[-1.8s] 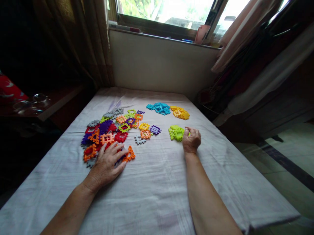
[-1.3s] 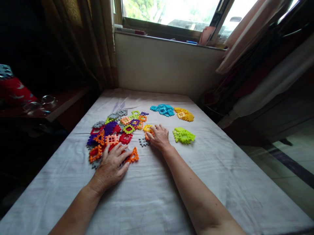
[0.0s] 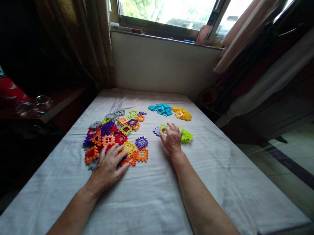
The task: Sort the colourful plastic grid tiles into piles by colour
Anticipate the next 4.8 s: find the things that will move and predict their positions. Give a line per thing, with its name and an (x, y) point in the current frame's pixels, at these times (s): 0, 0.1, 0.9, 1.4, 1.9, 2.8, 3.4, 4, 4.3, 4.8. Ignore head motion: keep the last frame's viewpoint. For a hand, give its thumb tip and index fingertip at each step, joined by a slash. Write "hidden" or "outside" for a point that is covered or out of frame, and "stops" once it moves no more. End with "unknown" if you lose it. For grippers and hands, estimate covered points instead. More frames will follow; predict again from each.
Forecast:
lime green window tile: (163, 129) (175, 129) hidden hidden hidden hidden hidden hidden hidden hidden
lime green tile with round hole: (126, 129) (126, 129) (126, 129) (126, 129) (126, 130) (172, 131) stops
solid purple tile: (157, 131) (157, 131) (156, 131) (152, 131) (149, 134) (142, 138) (142, 138) hidden hidden hidden
left hand: (127, 163)/(128, 153) (126, 163)/(129, 153) (127, 163)/(129, 153) (126, 161)/(128, 152) (106, 146)/(108, 140) (106, 145)/(108, 140) (95, 143)/(97, 139) stops
right hand: (161, 132)/(161, 131) (172, 130)/(172, 130) (151, 136)/(151, 134) (150, 132)/(151, 127) (130, 134)/(127, 129) (176, 129)/(175, 127) (146, 128)/(144, 123) (120, 135)/(123, 130) (124, 132)/(125, 131) (98, 123)/(104, 123)

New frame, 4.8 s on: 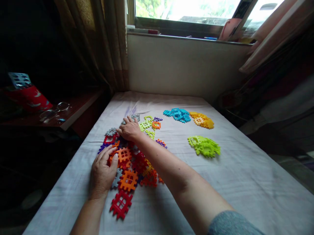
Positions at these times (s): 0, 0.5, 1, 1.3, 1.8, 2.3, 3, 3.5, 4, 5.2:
solid lime green tile: hidden hidden hidden hidden hidden (175, 144) (183, 135) hidden hidden hidden
lime green triangle tile: hidden hidden hidden hidden hidden hidden (175, 152) (175, 152) (174, 151) (206, 142)
solid purple tile: hidden hidden hidden hidden (162, 145) (166, 154) stops
right hand: (115, 130)/(119, 129) (149, 130)/(150, 134) (133, 129)/(137, 119) (146, 131)/(146, 126) (166, 144)/(164, 142) (171, 145)/(168, 141) (185, 142)/(186, 136) (208, 140)/(209, 138) (178, 156)/(176, 149) (205, 142)/(208, 139)

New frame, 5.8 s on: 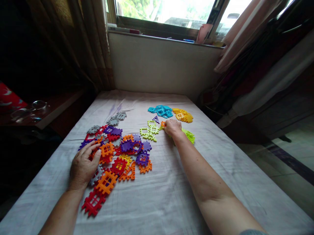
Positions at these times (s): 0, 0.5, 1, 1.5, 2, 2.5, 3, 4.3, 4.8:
lime green grid tile: (153, 129) (153, 129) (153, 130) (175, 126) hidden hidden hidden hidden hidden
lime green triangle tile: hidden hidden hidden (164, 127) (164, 127) (162, 127) (189, 133) hidden hidden
lime green triangle tile: (151, 138) (151, 138) (151, 138) (151, 138) (151, 138) (151, 138) (151, 138) (188, 135) hidden
orange frame tile: (163, 125) (137, 127) stops
right hand: (167, 127)/(166, 126) (151, 127)/(153, 125) (155, 134)/(153, 131) (173, 128)/(175, 124) (181, 126)/(179, 123) (159, 130)/(162, 127) (187, 132)/(190, 130) (189, 134)/(190, 134) (148, 137)/(145, 133)

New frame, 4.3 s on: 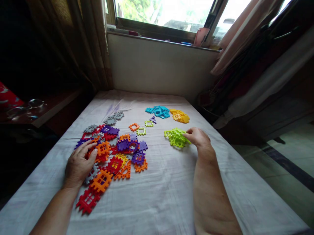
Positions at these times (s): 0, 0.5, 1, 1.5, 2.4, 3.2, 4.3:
lime green square frame tile: (149, 123) (149, 123) (149, 123) (149, 123) (169, 129) hidden hidden
lime green square frame tile: (141, 131) (141, 132) (168, 128) (169, 134) hidden hidden hidden
pile of lime green tiles: (177, 138) (177, 138) (177, 138) (177, 138) (177, 138) (190, 135) (198, 134)
right hand: (185, 134)/(186, 134) (144, 137)/(141, 133) (169, 129)/(168, 130) (185, 130)/(184, 131) (169, 131)/(169, 130) (171, 135)/(170, 134) (165, 126)/(164, 123)

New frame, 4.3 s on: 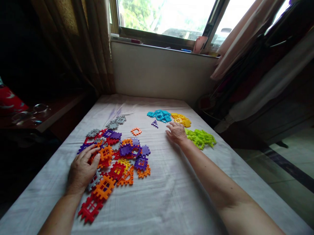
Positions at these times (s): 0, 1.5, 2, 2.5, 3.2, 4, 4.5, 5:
orange window tile: (144, 172) (144, 172) (144, 166) (145, 162) (148, 162) (160, 144) (163, 138) (165, 137)
purple grid tile: (141, 164) (141, 164) (145, 161) (148, 156) (142, 142) hidden hidden hidden
red window tile: (91, 208) (94, 204) (105, 185) (114, 169) stops
left hand: (98, 154)/(99, 149) (100, 197)/(98, 165) (120, 156)/(118, 147) (92, 147)/(95, 142) (96, 148)/(98, 144) (97, 148)/(98, 144) stops
right hand: (167, 131)/(166, 127) (148, 150)/(146, 144) (144, 158)/(144, 152) (145, 158)/(147, 149) (147, 142)/(148, 137) (158, 148)/(159, 141) (162, 139)/(163, 136) (137, 151)/(142, 143)

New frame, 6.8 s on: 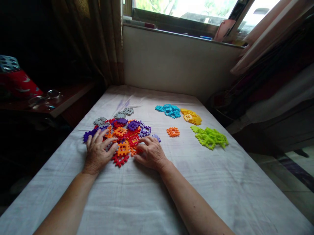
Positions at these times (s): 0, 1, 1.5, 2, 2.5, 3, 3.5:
orange triangle tile: (134, 151) (173, 134) (169, 139) (172, 146) stops
orange window tile: (123, 148) (124, 149) (123, 154) (125, 151) (164, 140) (169, 138) (169, 138)
left hand: (115, 144)/(117, 140) (126, 155)/(125, 144) (123, 159)/(122, 146) (127, 156)/(123, 145) (168, 145)/(164, 135) (155, 150)/(156, 141) (123, 135)/(117, 130)
right hand: (134, 156)/(136, 150) (171, 134)/(176, 127) (162, 140)/(165, 131) (177, 135)/(176, 133) (191, 134)/(185, 133) (192, 129)/(187, 129) (190, 132)/(187, 131)

